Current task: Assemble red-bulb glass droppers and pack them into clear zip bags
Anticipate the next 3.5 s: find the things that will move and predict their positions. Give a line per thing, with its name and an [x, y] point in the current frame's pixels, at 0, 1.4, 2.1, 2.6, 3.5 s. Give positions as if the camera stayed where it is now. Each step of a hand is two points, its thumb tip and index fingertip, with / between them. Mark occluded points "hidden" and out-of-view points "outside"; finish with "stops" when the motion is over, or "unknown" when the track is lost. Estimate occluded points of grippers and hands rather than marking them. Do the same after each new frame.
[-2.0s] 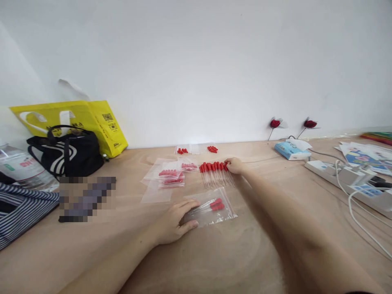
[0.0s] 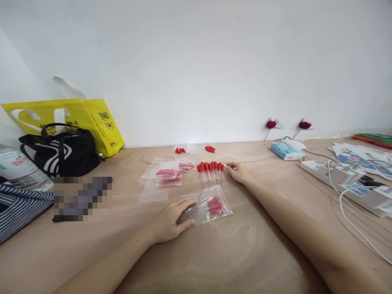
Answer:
red-bulb glass dropper: [223, 173] [213, 198] hidden hidden hidden
red-bulb glass dropper: hidden [230, 176] [229, 170] [234, 180] [210, 197]
right hand: [227, 168]/[226, 167] [221, 192]/[223, 191] [227, 166]/[230, 167] [239, 166]/[240, 170] [215, 191]/[215, 191]

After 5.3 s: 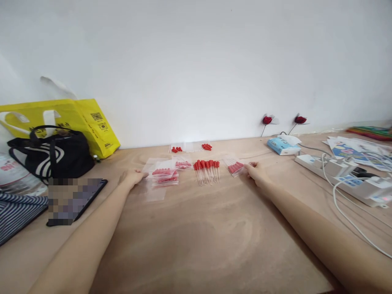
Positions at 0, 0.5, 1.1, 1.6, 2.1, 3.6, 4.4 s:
clear zip bag: [149, 169] [127, 172] [135, 230] [177, 226] [200, 218] [200, 214] [205, 207]
red-bulb glass dropper: hidden hidden [218, 171] [217, 171] [233, 190] [215, 203] [211, 207]
left hand: [149, 171]/[143, 176] [119, 176]/[113, 169] [129, 253]/[143, 232] [191, 248]/[198, 222] [209, 238]/[212, 209] [209, 228]/[208, 203] [201, 222]/[204, 204]
right hand: [243, 165]/[246, 165] [244, 169]/[248, 164] [223, 164]/[223, 164] [220, 163]/[221, 161] [238, 172]/[236, 173] [224, 188]/[226, 186] [221, 204]/[222, 204]

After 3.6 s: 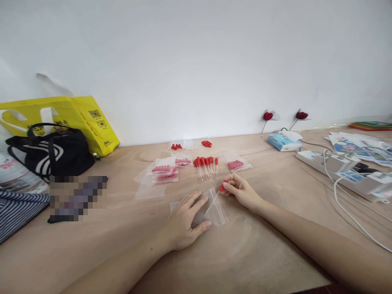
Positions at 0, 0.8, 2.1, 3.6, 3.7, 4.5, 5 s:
clear zip bag: [199, 210] [204, 203] stops
red-bulb glass dropper: [214, 199] [210, 203] [207, 206] stops
red-bulb glass dropper: [216, 167] [216, 167] [223, 169] [207, 201] stops
red-bulb glass dropper: hidden hidden hidden hidden hidden [215, 166] [234, 179]
left hand: [208, 224]/[208, 199] [200, 218]/[203, 201] [193, 220]/[201, 205] [193, 219]/[199, 200] [193, 220]/[199, 201] stops
right hand: [223, 184]/[225, 183] [220, 200]/[222, 200] [218, 161]/[219, 163] [221, 172]/[221, 173] [218, 165]/[219, 165] [215, 154]/[215, 155] [242, 163]/[240, 164]

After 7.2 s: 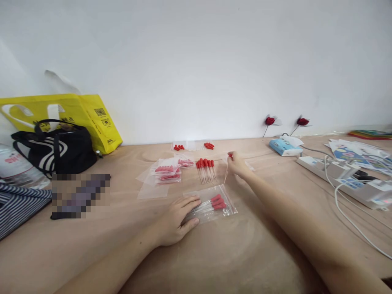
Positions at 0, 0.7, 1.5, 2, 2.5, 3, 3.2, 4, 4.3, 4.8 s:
red-bulb glass dropper: [228, 167] [227, 183] [211, 198] hidden hidden hidden hidden hidden hidden hidden
red-bulb glass dropper: hidden hidden hidden [214, 170] [215, 169] [236, 177] [229, 180] [210, 196] hidden hidden
right hand: [227, 159]/[226, 155] [234, 176]/[238, 175] [219, 192]/[221, 196] [220, 169]/[220, 168] [215, 168]/[216, 163] [238, 172]/[245, 166] [232, 176]/[239, 173] [219, 188]/[218, 190] [216, 188]/[222, 192] [222, 190]/[226, 201]

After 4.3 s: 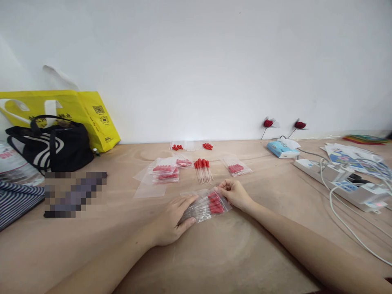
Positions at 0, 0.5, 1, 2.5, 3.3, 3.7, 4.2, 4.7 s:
clear zip bag: [205, 206] [205, 206] [207, 205] [236, 165] stops
clear zip bag: hidden hidden hidden [145, 169] [190, 207] [195, 209] [192, 206] [197, 207]
left hand: [194, 219]/[199, 198] [194, 219]/[199, 199] [194, 220]/[201, 201] [137, 165]/[134, 166] [179, 189]/[180, 175] [196, 227]/[203, 201] [200, 223]/[204, 197] [200, 223]/[203, 200]
right hand: [214, 189]/[219, 192] [219, 191]/[223, 202] [218, 187]/[221, 190] [246, 168]/[252, 165] [226, 182]/[225, 183] [220, 204]/[214, 205] [218, 211]/[206, 202] [213, 168]/[213, 167]

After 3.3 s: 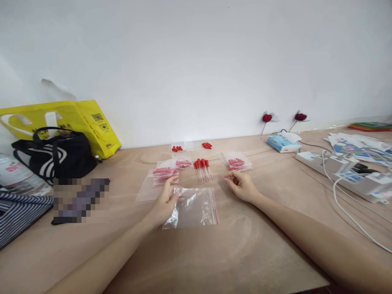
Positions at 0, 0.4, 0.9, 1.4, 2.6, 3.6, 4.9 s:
clear zip bag: [191, 207] [196, 209] [192, 206] [198, 207] [200, 208] [206, 206] [206, 205]
red-bulb glass dropper: hidden hidden [209, 170] [209, 170] [219, 187] [208, 206] [208, 208]
red-bulb glass dropper: hidden hidden hidden hidden [208, 169] [208, 169] [234, 177]
left hand: [179, 190]/[179, 176] [197, 227]/[203, 201] [200, 223]/[204, 197] [201, 223]/[203, 200] [193, 221]/[203, 203] [191, 220]/[197, 204] [192, 220]/[198, 202]
right hand: [226, 181]/[225, 181] [220, 202]/[215, 204] [219, 210]/[206, 201] [213, 167]/[213, 166] [225, 177]/[228, 175] [223, 198]/[220, 200] [237, 170]/[240, 166]

